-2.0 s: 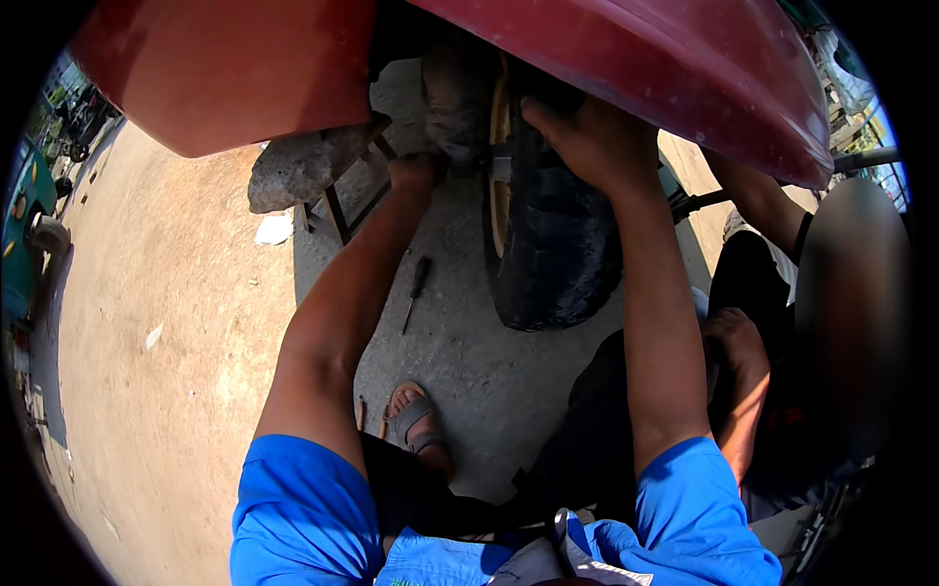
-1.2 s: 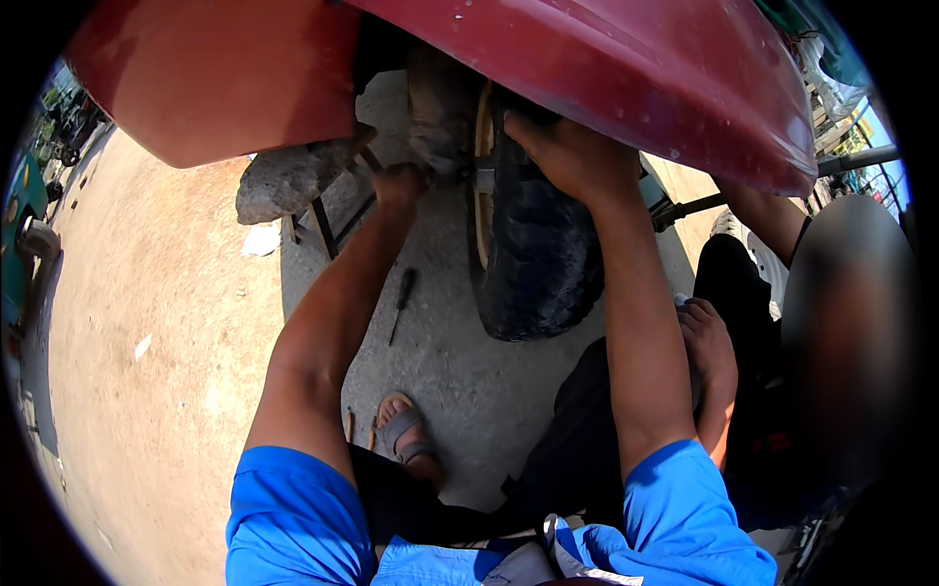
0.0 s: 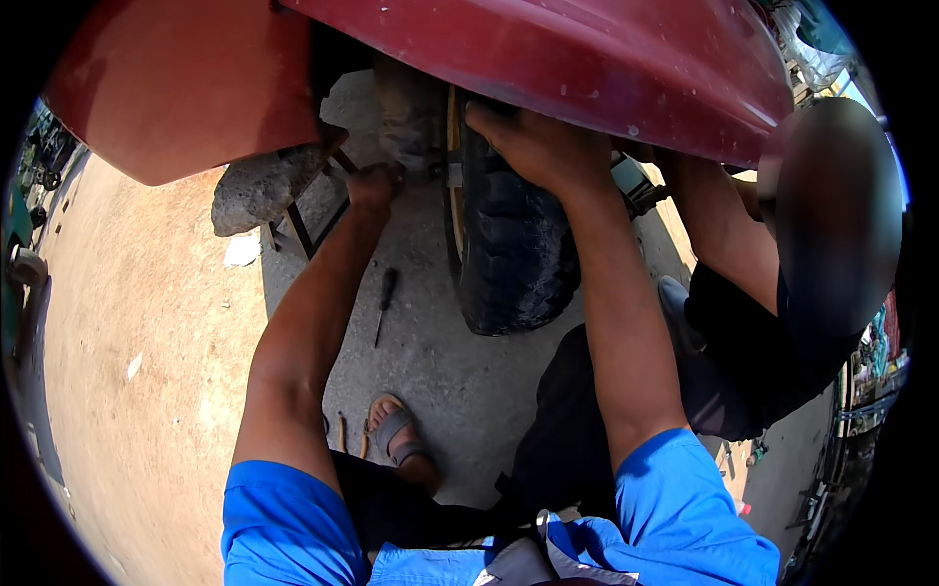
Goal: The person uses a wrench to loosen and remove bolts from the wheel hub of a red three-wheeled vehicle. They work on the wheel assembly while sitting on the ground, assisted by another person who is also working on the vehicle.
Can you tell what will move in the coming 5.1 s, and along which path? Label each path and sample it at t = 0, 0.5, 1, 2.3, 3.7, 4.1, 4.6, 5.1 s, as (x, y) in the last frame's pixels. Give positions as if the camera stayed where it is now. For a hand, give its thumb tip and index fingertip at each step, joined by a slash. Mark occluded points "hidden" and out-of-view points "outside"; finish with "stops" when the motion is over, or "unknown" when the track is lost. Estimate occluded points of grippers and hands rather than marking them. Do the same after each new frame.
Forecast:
ball-peen hammer: hidden hidden hidden hidden (655, 366) (642, 359) (623, 365) (594, 377)
left hand: (391, 165)/(393, 161) (394, 157)/(384, 157) (393, 178)/(390, 172) (391, 188)/(375, 171) (391, 408)/(371, 358) (376, 409)/(360, 372) (378, 401)/(371, 371) (378, 398)/(376, 369)
right hand: (471, 112)/(497, 62) (470, 115)/(500, 60) (459, 109)/(489, 51) (473, 101)/(507, 43) (605, 314)/(595, 327) (600, 319)/(618, 316) (590, 340)/(607, 343) (617, 332)/(645, 334)

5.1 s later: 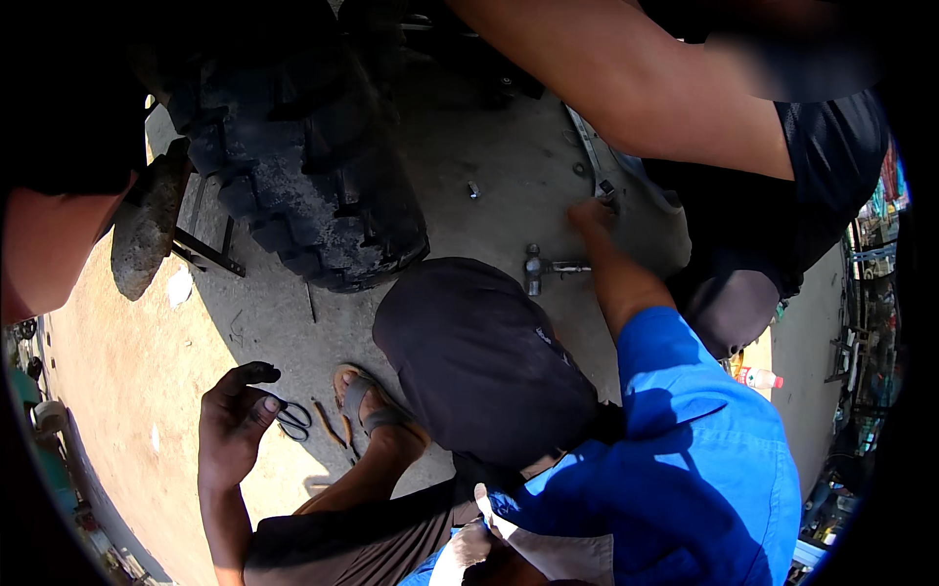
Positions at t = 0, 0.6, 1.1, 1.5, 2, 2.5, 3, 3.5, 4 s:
large adjustable wrench: (594, 161) (573, 171) (558, 190) (536, 238) (548, 298) (655, 346) (452, 547) (245, 489) (266, 426)
left hand: (278, 402)/(270, 371) (281, 391)/(274, 359) (282, 396)/(273, 371) (288, 405)/(275, 376) (274, 391)/(259, 362) (263, 376)/(246, 347) (358, 519)/(312, 427) (294, 467)/(289, 474) (324, 416)/(304, 390)
right hand: (577, 206)/(610, 200) (541, 209)/(573, 200) (528, 229)/(560, 207) (528, 224)/(526, 233) (623, 298)/(586, 311) (747, 533)/(667, 375) (590, 569)/(451, 479) (320, 357)/(258, 426) (236, 377)/(253, 359)

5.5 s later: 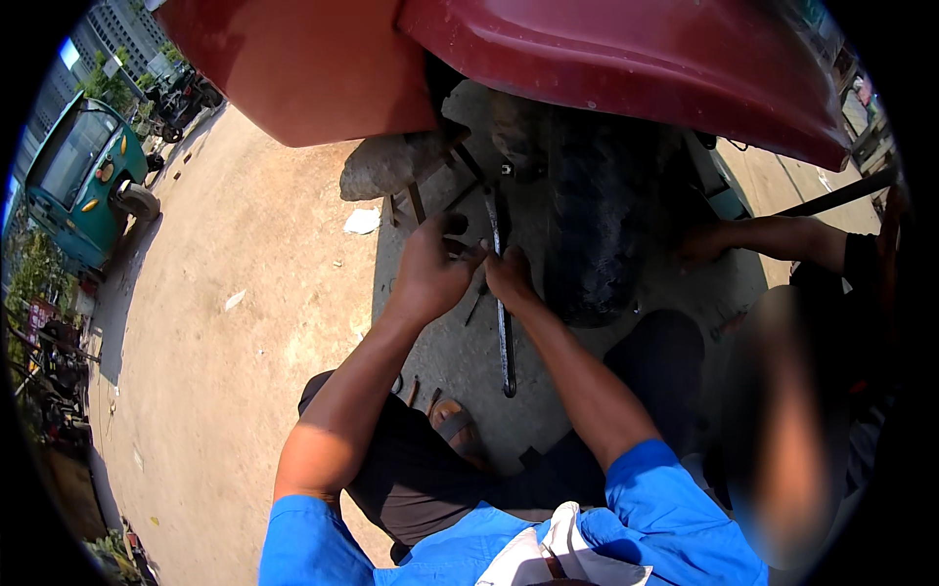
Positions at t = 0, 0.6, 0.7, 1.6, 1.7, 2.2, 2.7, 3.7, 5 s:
large adjustable wrench: (500, 286) (495, 267) (498, 265) (518, 230) (519, 231) (500, 275) (494, 263) (501, 273) (516, 243)
left hand: (484, 245)/(462, 225) (483, 205)/(469, 195) (487, 204)/(474, 194) (516, 202)/(497, 187) (514, 201)/(494, 185) (512, 206)/(489, 189) (508, 193)/(498, 180) (502, 192)/(493, 188) (503, 200)/(497, 197)
right hand: (484, 253)/(496, 263) (483, 238)/(484, 253) (485, 237)/(487, 251) (495, 221)/(509, 232) (504, 214)/(509, 231) (489, 243)/(498, 257) (489, 207)/(482, 226) (488, 233)/(491, 251) (505, 221)/(513, 232)

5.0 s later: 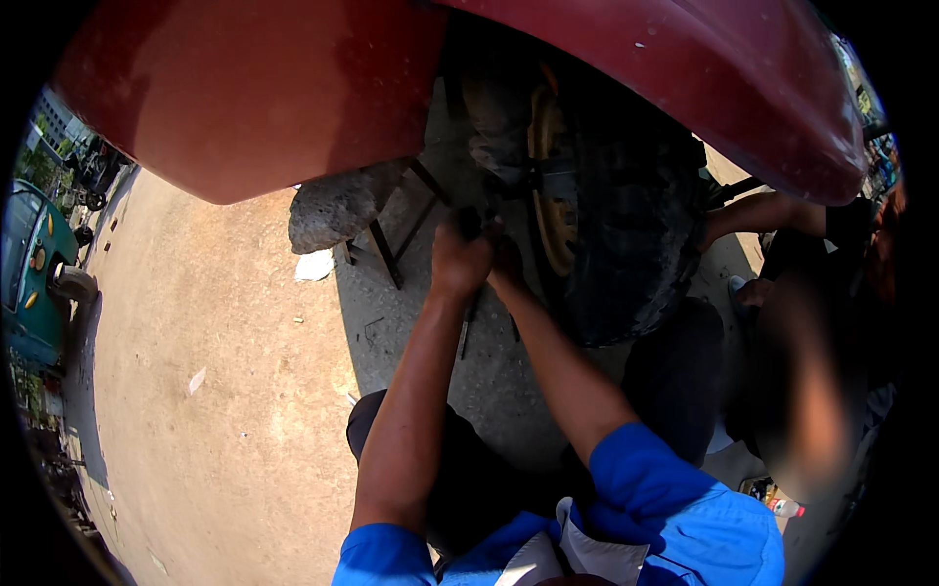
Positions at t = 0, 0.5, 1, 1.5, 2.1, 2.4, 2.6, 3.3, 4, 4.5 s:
large adjustable wrench: (502, 264) (497, 301) (495, 294) (504, 262) (503, 298) (503, 291) (501, 260) (501, 302) (497, 274) (505, 300)
left hand: (491, 224)/(480, 220) (492, 210)/(477, 214) (460, 187)/(472, 193) (466, 192)/(468, 202) (464, 191)/(474, 205) (463, 194)/(467, 209) (468, 193)/(475, 206) stops
right hand: (479, 238)/(486, 247) (476, 275)/(485, 281) (478, 239)/(469, 245) (489, 237)/(493, 247) (478, 243)/(474, 255) (479, 245)/(483, 256) (485, 227)/(487, 239) (477, 246)/(474, 255) (477, 241)/(484, 258) (475, 240)/(476, 253)

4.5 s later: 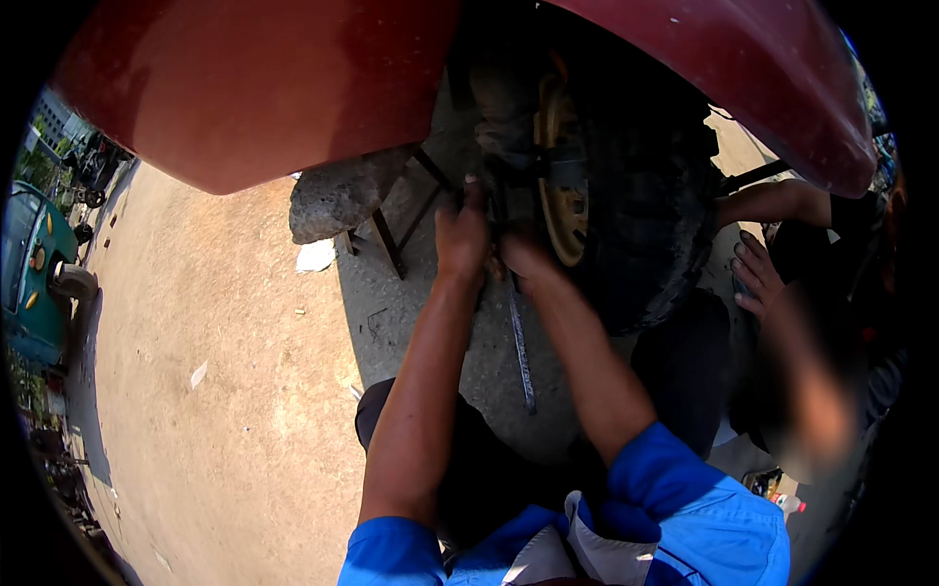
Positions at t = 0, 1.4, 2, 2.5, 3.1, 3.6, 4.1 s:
large adjustable wrench: (511, 289) (515, 277) (508, 284) (512, 285) (510, 284) (508, 289) (503, 248)
right hand: (480, 228)/(480, 242) (486, 231)/(492, 240) (483, 248)/(493, 261) (484, 226)/(490, 244) (489, 250)/(496, 267) (477, 230)/(482, 243) (484, 219)/(488, 234)

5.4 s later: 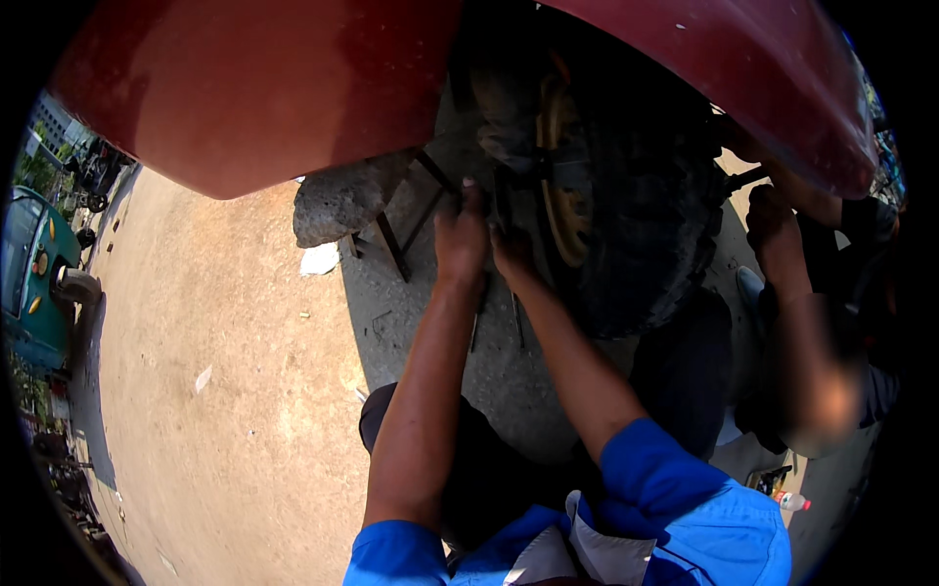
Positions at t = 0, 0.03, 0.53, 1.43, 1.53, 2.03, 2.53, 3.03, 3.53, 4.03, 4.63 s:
large adjustable wrench: (509, 256) (508, 254) (509, 288) (519, 277) (511, 264) (512, 278) (514, 286) (508, 244) (515, 284) (516, 294) (517, 274)
right hand: (489, 223)/(494, 235) (489, 222)/(494, 232) (482, 251)/(492, 269) (491, 235)/(498, 253) (485, 227)/(493, 240) (487, 245)/(496, 256) (483, 226)/(487, 238) (489, 214)/(493, 225) (488, 242)/(498, 262) (485, 235)/(495, 251) (490, 232)/(492, 243)

